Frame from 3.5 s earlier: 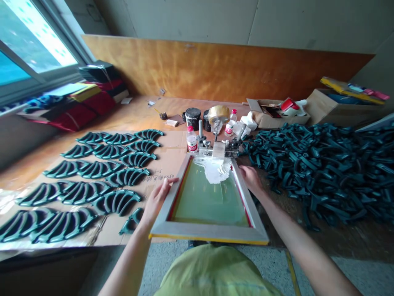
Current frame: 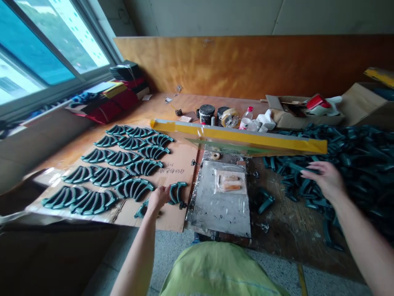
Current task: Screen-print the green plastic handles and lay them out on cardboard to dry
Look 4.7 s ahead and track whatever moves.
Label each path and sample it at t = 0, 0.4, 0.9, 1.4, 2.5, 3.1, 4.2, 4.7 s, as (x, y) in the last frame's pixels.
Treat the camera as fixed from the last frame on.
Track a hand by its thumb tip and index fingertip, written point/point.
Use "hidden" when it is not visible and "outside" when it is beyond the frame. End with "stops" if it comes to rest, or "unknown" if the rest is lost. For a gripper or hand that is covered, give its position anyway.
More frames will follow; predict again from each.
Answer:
screen-printing frame with yellow tape: (233, 141) (228, 139) (217, 197) (217, 195) (226, 160) (237, 140) stops
small ink squeegee: (227, 149) (227, 149) (227, 149) (222, 177) (229, 143) hidden hidden hidden
green plastic handle: (314, 170) (226, 180) hidden hidden (228, 181) (215, 189) (135, 215) (200, 204)
left hand: (172, 184)/(171, 192) (173, 131)/(181, 144) (186, 189)/(188, 183) (189, 193)/(188, 186) (173, 144)/(183, 149) (209, 188)/(213, 196) (135, 210)/(140, 214) (191, 202)/(192, 212)
right hand: (300, 169)/(301, 164) (232, 184)/(226, 180) (246, 162)/(243, 154) (235, 179)/(230, 182) (250, 168)/(250, 169) (223, 194)/(220, 193) (228, 202)/(225, 202) (202, 212)/(201, 211)

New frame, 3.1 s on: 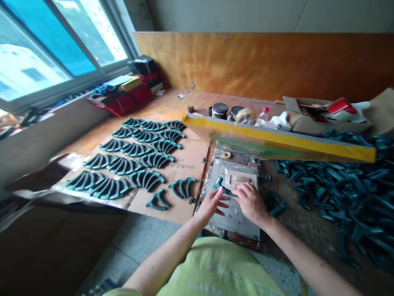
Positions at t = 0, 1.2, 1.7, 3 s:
green plastic handle: (224, 188) (146, 206) (208, 202) (227, 208)
left hand: (223, 187)/(224, 195) (147, 201)/(151, 205) (203, 198)/(203, 208) (187, 189)/(179, 191)
right hand: (234, 195)/(231, 193) (239, 202)/(236, 202) (213, 210)/(211, 209) (230, 219)/(227, 216)

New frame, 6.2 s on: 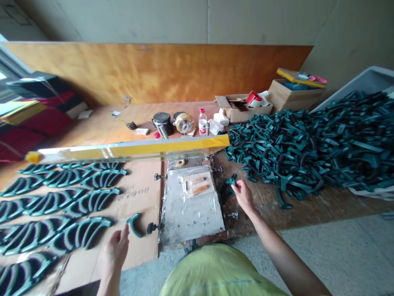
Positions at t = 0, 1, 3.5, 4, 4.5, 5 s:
screen-printing frame with yellow tape: (160, 151) (173, 202) (167, 146) (167, 146) (176, 200) (182, 204)
small ink squeegee: hidden (185, 153) (185, 153) (185, 153) (185, 153) (187, 174)
green plastic handle: (228, 187) hidden hidden (116, 236) stops
green plastic handle: hidden hidden (221, 189) (192, 185) hidden hidden
right hand: (232, 185)/(232, 185) (210, 162)/(207, 156) (222, 187)/(221, 188) (200, 187)/(195, 186) (211, 171)/(206, 167) (193, 175)/(190, 177)

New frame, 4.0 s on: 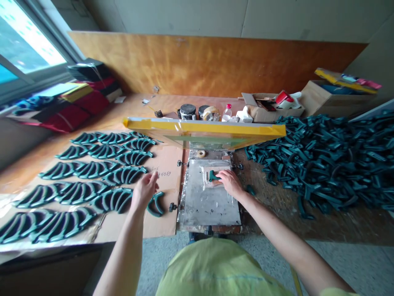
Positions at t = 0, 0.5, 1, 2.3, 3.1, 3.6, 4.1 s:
screen-printing frame with yellow tape: (208, 134) (204, 185) (204, 191) (209, 141) (207, 135) (207, 135) (205, 187)
small ink squeegee: (212, 145) (212, 145) (210, 165) hidden hidden hidden (206, 144)
green plastic handle: (215, 176) hidden hidden (213, 176) (142, 218) (146, 214) (146, 214)
green plastic handle: hidden hidden hidden hidden (243, 190) (211, 176) hidden
left hand: (157, 175)/(158, 181) (160, 173)/(170, 174) (178, 193)/(175, 187) (151, 137)/(167, 143) (145, 213)/(150, 220) (150, 154)/(158, 155) (161, 175)/(171, 176)
right hand: (220, 179)/(216, 178) (234, 165)/(229, 161) (216, 167)/(212, 169) (224, 173)/(225, 168) (243, 188)/(246, 192) (215, 178)/(211, 178) (233, 168)/(228, 168)

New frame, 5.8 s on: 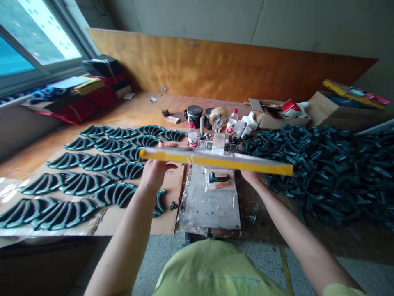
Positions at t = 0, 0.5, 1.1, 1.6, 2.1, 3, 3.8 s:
screen-printing frame with yellow tape: (214, 160) (210, 136) (210, 136) (215, 135) (207, 195) (207, 194) (215, 147)
small ink squeegee: (219, 142) (219, 142) (219, 142) (219, 142) (219, 142) (217, 179) (221, 137)
green plastic handle: (218, 178) (199, 197) (141, 218) (140, 218) stops
green plastic handle: hidden hidden (274, 173) (214, 178) hidden hidden (218, 178)
left hand: (165, 145)/(175, 150) (199, 195)/(204, 200) (146, 217)/(145, 228) (161, 136)/(174, 141) (177, 193)/(174, 185) (179, 194)/(177, 189) (163, 137)/(174, 142)

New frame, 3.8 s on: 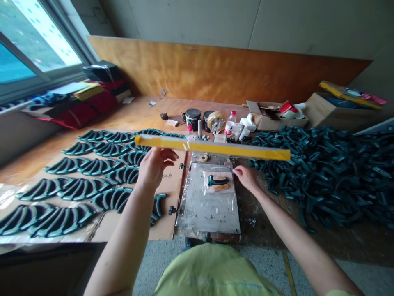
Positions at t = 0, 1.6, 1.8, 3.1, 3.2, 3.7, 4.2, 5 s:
screen-printing frame with yellow tape: (212, 150) (224, 144) (224, 144) (224, 144) (224, 144) (220, 144) (208, 193) (205, 197)
small ink squeegee: (220, 139) (220, 139) (220, 139) (220, 139) (220, 139) (220, 139) (220, 139) (219, 178)
green plastic handle: (159, 204) (159, 204) (159, 204) (174, 147) (176, 146) hidden hidden hidden
green plastic handle: (154, 210) (154, 210) (151, 209) (165, 145) (167, 143) hidden hidden hidden
green plastic handle: (143, 214) (143, 214) (144, 212) (164, 147) (166, 145) hidden hidden hidden
green plastic handle: (135, 224) (135, 224) (136, 220) (155, 146) (158, 145) hidden hidden hidden
green plastic handle: (217, 181) (129, 231) (128, 229) (158, 153) (159, 152) hidden hidden hidden
green plastic handle: hidden (273, 168) (267, 169) (231, 186) (227, 188) (213, 181) hidden hidden
left hand: (160, 141)/(171, 146) (134, 226)/(139, 235) (155, 216)/(145, 219) (175, 153)/(170, 150) (176, 153)/(170, 148) (169, 151)/(171, 153) (170, 175)/(176, 176) (179, 192)/(179, 187)
right hand: (235, 170)/(234, 170) (271, 172)/(271, 164) (263, 172)/(267, 167) unknown

